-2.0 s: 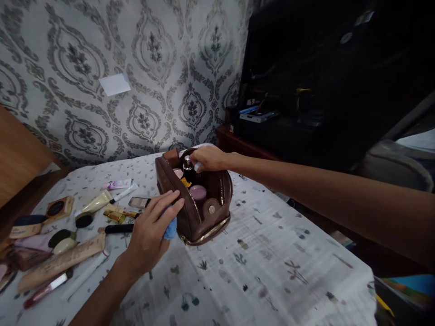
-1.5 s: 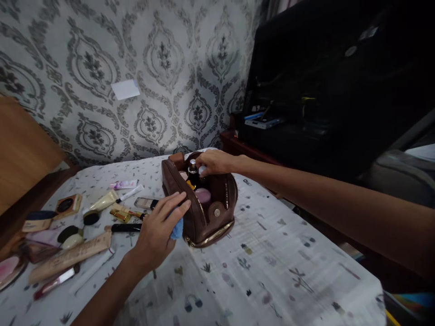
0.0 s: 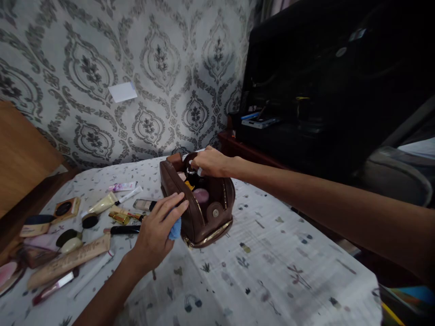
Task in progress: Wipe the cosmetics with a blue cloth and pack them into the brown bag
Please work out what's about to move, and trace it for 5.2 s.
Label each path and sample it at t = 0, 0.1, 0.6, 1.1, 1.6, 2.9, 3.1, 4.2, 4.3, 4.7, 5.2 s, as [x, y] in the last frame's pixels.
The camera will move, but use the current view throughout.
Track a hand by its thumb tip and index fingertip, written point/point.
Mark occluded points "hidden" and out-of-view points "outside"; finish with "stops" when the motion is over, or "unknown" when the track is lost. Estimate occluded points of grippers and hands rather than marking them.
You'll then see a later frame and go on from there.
blue cloth: [175, 230] [175, 230] [175, 230] [175, 230] [173, 230] [128, 258] [125, 258] [100, 271] [100, 273] [93, 277] [98, 274]
brown dropper bottle with gold cap: [137, 216] [137, 216] [137, 216] [137, 216] [137, 216] [137, 216] [135, 228] [100, 264] [102, 265] [105, 264] [111, 255]
black cosmetic tube: [124, 230] [124, 230] [124, 230] [124, 230] [124, 230] [124, 230] [124, 230] [122, 263] [120, 265] [127, 260] [127, 260]
left hand: [167, 224]/[190, 204] [167, 223]/[189, 204] [168, 222]/[191, 204] [168, 223]/[190, 204] [168, 220]/[190, 203] [117, 250]/[133, 221] [114, 252]/[131, 239] [104, 250]/[113, 243] [105, 251]/[113, 249] [102, 246]/[107, 255] [106, 249]/[112, 240]
right hand: [202, 171]/[197, 171] [202, 171]/[197, 171] [202, 173]/[194, 167] [198, 175]/[194, 164] [207, 159]/[202, 153] [152, 250]/[147, 228] [146, 233]/[139, 223] [112, 264]/[115, 246] [111, 271]/[112, 252] [120, 264]/[115, 250] [123, 255]/[119, 247]

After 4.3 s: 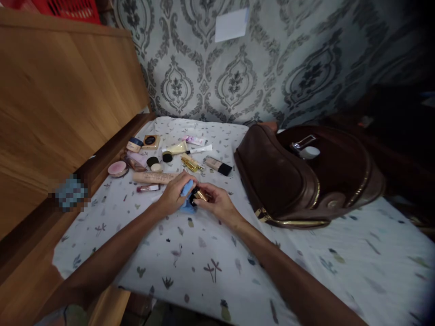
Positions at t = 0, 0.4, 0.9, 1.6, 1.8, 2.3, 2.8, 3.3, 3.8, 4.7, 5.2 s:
blue cloth: [187, 197] [183, 197] [185, 197] [183, 204] [182, 204] [183, 204] [185, 207] [195, 213] [189, 210] stops
brown dropper bottle with gold cap: [199, 193] [202, 194] [205, 189] [201, 200] [198, 200] [199, 198] [202, 201] [221, 186] [217, 190] [210, 191] [207, 192]
left hand: [194, 184]/[197, 186] [194, 179]/[191, 187] [195, 183]/[197, 179] [194, 179]/[192, 183] [193, 178]/[191, 182] [193, 178]/[191, 183] [197, 182]/[195, 189] [202, 186]/[198, 179] [199, 178]/[192, 183] stops
right hand: [195, 200]/[193, 188] [198, 199]/[195, 187] [201, 194]/[199, 186] [201, 195]/[196, 190] [199, 197]/[195, 190] [198, 197]/[197, 197] [195, 203]/[194, 203] [205, 195]/[203, 186] [216, 185]/[211, 184] [208, 188]/[207, 184] [212, 184]/[205, 179]

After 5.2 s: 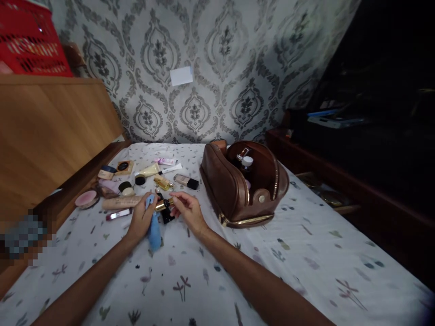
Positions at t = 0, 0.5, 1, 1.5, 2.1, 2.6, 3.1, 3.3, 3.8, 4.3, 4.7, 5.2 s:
blue cloth: [154, 226] [157, 220] [153, 223] [153, 226] [154, 226] [157, 229] [173, 231] [183, 230] [188, 240] [190, 238] [189, 238] [185, 245]
brown dropper bottle with gold cap: [165, 205] [165, 200] [164, 201] [166, 203] [174, 189] [199, 172] [193, 196] [204, 197] [243, 142] [241, 146] [240, 150] [238, 154]
left hand: [159, 196]/[159, 201] [156, 193]/[159, 195] [158, 195]/[159, 199] [161, 198]/[159, 204] [161, 198]/[162, 197] [166, 202]/[165, 201] [184, 196]/[182, 198] [191, 199]/[189, 201] [202, 213]/[202, 216] [203, 216]/[204, 220] [203, 216]/[204, 221] [200, 223]/[202, 223]
right hand: [171, 197]/[169, 195] [173, 195]/[174, 194] [173, 198]/[173, 198] [171, 199]/[172, 202] [180, 187]/[176, 184] [203, 170]/[199, 167] [196, 192]/[189, 191] [207, 191]/[201, 191] [249, 138]/[243, 137] unknown

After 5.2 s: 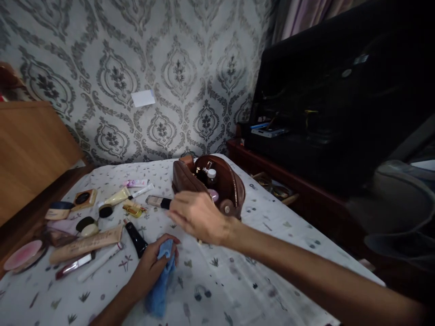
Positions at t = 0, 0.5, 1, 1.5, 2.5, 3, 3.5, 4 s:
blue cloth: [160, 281] [161, 279] [161, 276] [160, 277] [116, 230] [115, 239] [133, 260] [132, 263]
shiny gold bottle: [134, 208] [134, 208] [134, 208] [134, 208] [137, 208] [138, 214] [151, 242] [151, 242]
left hand: [174, 249]/[177, 248] [174, 248]/[177, 247] [173, 248]/[177, 247] [173, 249]/[177, 247] [120, 217]/[130, 210] [125, 221]/[133, 211] [143, 242]/[143, 241] [144, 244]/[148, 236]
right hand: [168, 207]/[175, 212] [196, 165]/[195, 166] [199, 169]/[200, 167] [178, 167]/[182, 172] [158, 240]/[152, 241] [157, 237]/[154, 227] [152, 248]/[151, 243] [154, 249]/[151, 242]

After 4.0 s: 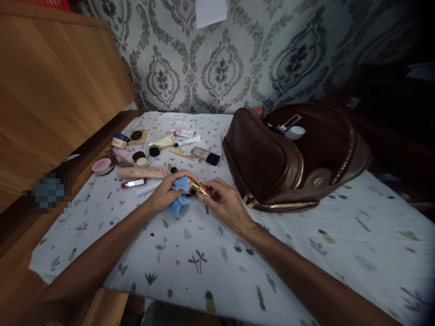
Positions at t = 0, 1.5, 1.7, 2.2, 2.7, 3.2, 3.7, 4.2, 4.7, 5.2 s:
blue cloth: [179, 198] [187, 211] [183, 210] [181, 210] [180, 208] [193, 202] [194, 207] [181, 203] [189, 208] [259, 182]
brown leather cosmetics bag: [292, 160] [292, 160] [292, 160] [292, 160] [292, 160] [292, 160] [292, 160] [292, 160] [292, 160] [307, 152]
shiny gold bottle: [198, 187] [197, 192] [197, 196] [198, 196] [198, 192] [199, 191] [213, 184] [205, 188] [216, 187] [365, 208]
left hand: [193, 187]/[196, 181] [198, 182]/[200, 189] [188, 172]/[198, 183] [196, 180]/[190, 185] [184, 169]/[194, 170] [211, 211]/[205, 168] [206, 205]/[211, 177] [194, 184]/[193, 183] [202, 173]/[196, 174] [248, 173]/[280, 159]
right hand: [200, 194]/[197, 187] [191, 207]/[194, 199] [193, 202]/[193, 202] [192, 204]/[194, 200] [199, 194]/[196, 193] [199, 195]/[199, 192] [207, 183]/[206, 190] [212, 184]/[214, 185] [220, 190]/[226, 191] [337, 187]/[327, 193]

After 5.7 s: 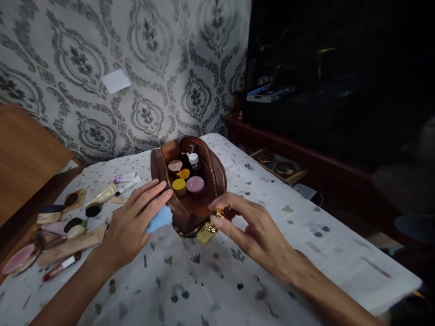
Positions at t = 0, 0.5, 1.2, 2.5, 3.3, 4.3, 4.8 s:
shiny gold bottle: [210, 228] [217, 233] [218, 234] [216, 238] [217, 237] [157, 256] [166, 248]
left hand: [150, 210]/[173, 192] [163, 214]/[173, 190] [161, 216]/[170, 191] [159, 216]/[168, 193] [161, 217]/[167, 193] [153, 216]/[166, 193] [156, 215]/[168, 191]
right hand: [212, 215]/[213, 214] [221, 225]/[220, 221] [223, 225]/[223, 224] [220, 223]/[222, 223] [220, 223]/[222, 223] [162, 247]/[166, 246] [168, 251]/[164, 248]

